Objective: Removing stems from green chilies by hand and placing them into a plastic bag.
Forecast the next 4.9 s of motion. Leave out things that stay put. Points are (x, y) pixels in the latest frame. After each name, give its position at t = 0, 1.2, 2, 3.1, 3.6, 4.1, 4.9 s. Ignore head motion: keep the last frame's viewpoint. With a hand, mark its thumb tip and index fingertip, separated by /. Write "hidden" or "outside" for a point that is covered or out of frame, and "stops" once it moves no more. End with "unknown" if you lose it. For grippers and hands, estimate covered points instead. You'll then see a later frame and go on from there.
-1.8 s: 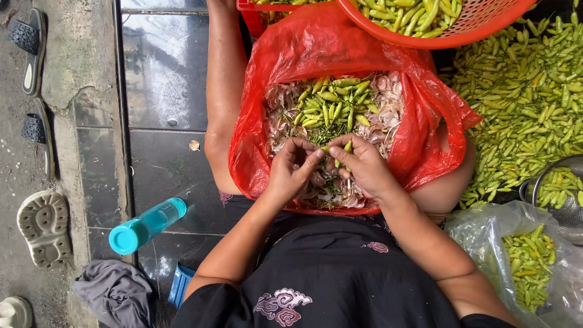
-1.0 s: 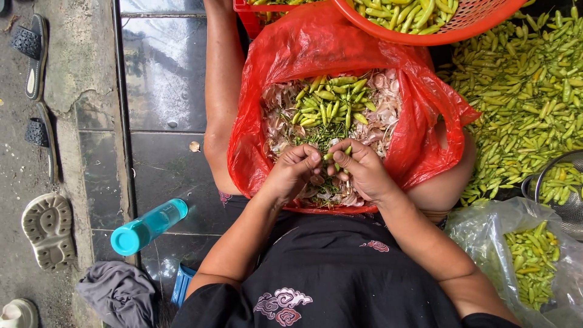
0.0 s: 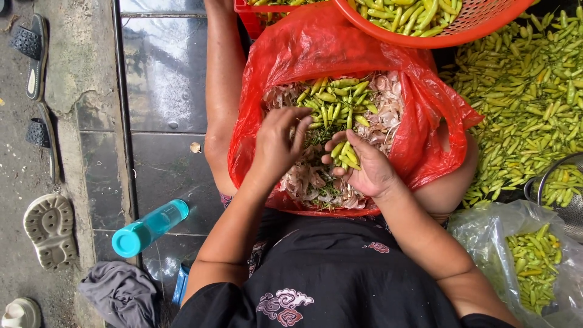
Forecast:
handful of green chilies: (346, 156) (340, 154) (349, 158) (342, 157) (357, 169) (359, 140) (345, 155)
left hand: (309, 118)/(309, 111) (320, 158)/(317, 158) (298, 104)/(285, 99) (324, 150)/(323, 157) (319, 89)/(326, 84) (320, 122)/(315, 124) (324, 156)/(324, 159)
right hand: (352, 131)/(335, 137) (333, 146)/(330, 145) (347, 139)/(341, 142) (331, 163)/(326, 156) (353, 156)/(344, 153) (348, 136)/(343, 125) (344, 141)/(333, 141)

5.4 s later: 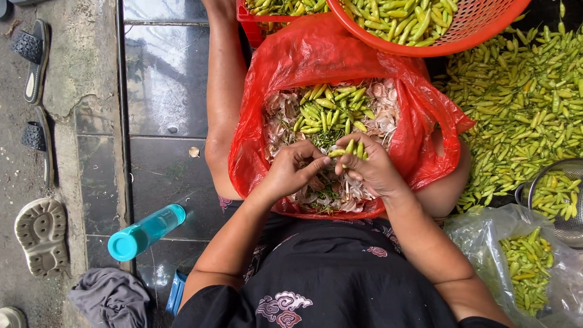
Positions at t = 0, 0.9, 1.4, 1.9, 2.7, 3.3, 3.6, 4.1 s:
handful of green chilies: (350, 151) (441, 69) hidden hidden hidden hidden hidden hidden
handful of green chilies: hidden hidden hidden hidden (352, 131) (338, 146) (341, 146) (339, 155)
left hand: (327, 162)/(322, 166) (315, 160)/(311, 158) (305, 145)/(296, 144) (365, 86)/(354, 80) (347, 142)/(343, 136) (335, 144)/(336, 146) (338, 159)/(335, 151) (328, 154)/(329, 156)
right hand: (342, 157)/(340, 149) (434, 42)/(433, 47) outside (381, 125)/(382, 117) (356, 137)/(354, 128) (339, 156)/(340, 140) (342, 149)/(340, 141) (342, 159)/(339, 153)

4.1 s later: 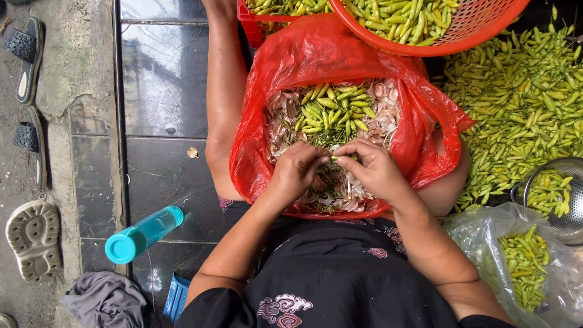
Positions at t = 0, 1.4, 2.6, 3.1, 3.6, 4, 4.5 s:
handful of green chilies: (337, 158) (341, 159) (350, 147) (358, 155) (387, 121) (347, 138) (348, 154)
left hand: (326, 157)/(327, 158) (327, 170)/(327, 167) (336, 142)/(333, 141) (337, 155)/(336, 151) (321, 87)/(309, 80) (323, 126)/(317, 121) (347, 168)/(343, 159)
right hand: (340, 161)/(336, 155) (345, 157)/(342, 152) (345, 144)/(345, 139) (365, 146)/(357, 146) (388, 103)/(385, 100) (338, 128)/(337, 121) (358, 132)/(334, 136)

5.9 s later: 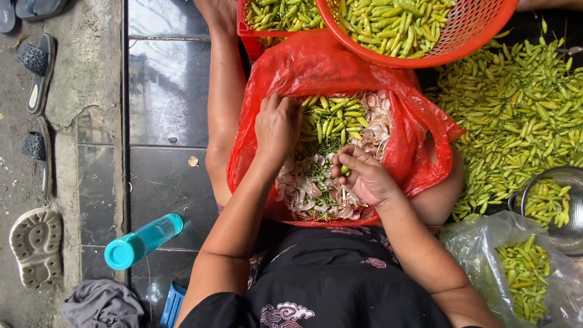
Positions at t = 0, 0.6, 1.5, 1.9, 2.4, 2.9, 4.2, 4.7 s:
handful of green chilies: (345, 169) (349, 164) (355, 159) (349, 163) (349, 162) (363, 168) (350, 153) (347, 165)
left hand: (301, 111)/(293, 107) (306, 117)/(298, 119) (320, 107)/(322, 97) (318, 112)/(314, 110) (322, 152)/(321, 156) (313, 141)/(316, 137) (327, 144)/(326, 141) (325, 153)/(324, 157)
right hand: (345, 157)/(341, 155) (345, 155)/(343, 149) (357, 146)/(352, 142) (347, 153)/(344, 148) (334, 160)/(332, 154) (366, 153)/(355, 154) (338, 150)/(340, 142) (337, 162)/(336, 156)

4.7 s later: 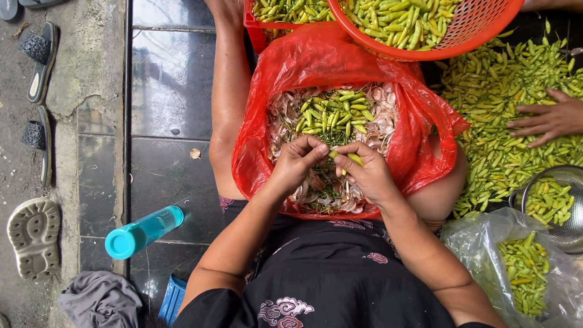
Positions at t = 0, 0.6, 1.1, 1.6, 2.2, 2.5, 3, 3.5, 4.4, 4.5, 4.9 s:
handful of green chilies: (349, 159) (361, 165) (359, 165) (347, 149) (347, 162) (345, 171) (367, 161) (363, 159) (345, 153) (343, 157) (347, 166)
left hand: (327, 147)/(326, 151) (324, 105)/(337, 97) (323, 108)/(320, 110) (323, 152)/(321, 152) (328, 163)/(329, 164) (330, 172)/(329, 173) (317, 122)/(319, 117) (307, 104)/(312, 100) (325, 153)/(322, 149) (323, 158)/(321, 157) (332, 167)/(329, 169)
right hand: (338, 157)/(338, 150) (368, 145)/(356, 154) (358, 148)/(351, 147) (341, 145)/(340, 138) (340, 150)/(336, 149) (340, 156)/(336, 159) (368, 143)/(360, 140) (364, 142)/(357, 146) (341, 146)/(338, 142) (342, 147)/(338, 147) (345, 150)/(338, 155)

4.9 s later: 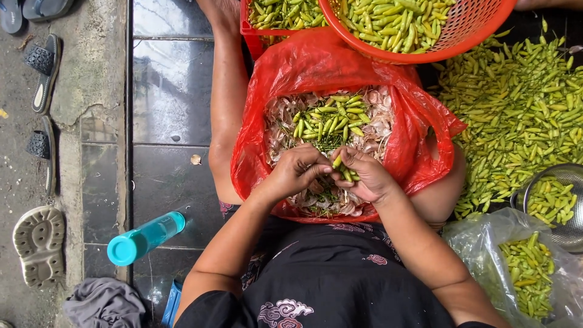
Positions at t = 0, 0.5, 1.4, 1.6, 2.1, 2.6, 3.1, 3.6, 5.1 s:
handful of green chilies: (345, 168) (356, 155) (345, 164) (361, 160) (355, 164) (348, 157) (381, 128) hidden hidden
left hand: (330, 168)/(326, 170) (310, 106)/(307, 105) (328, 167)/(329, 165) (320, 167)/(324, 159) (317, 121)/(311, 119) (321, 155)/(318, 155) (309, 171)/(309, 165) (317, 129)/(315, 126) (347, 117)/(340, 117)
right hand: (343, 151)/(336, 157) (358, 134)/(348, 142) (344, 146)/(337, 150) (361, 140)/(356, 144) (353, 140)/(351, 150) (337, 144)/(333, 145) (367, 107)/(361, 116) unknown

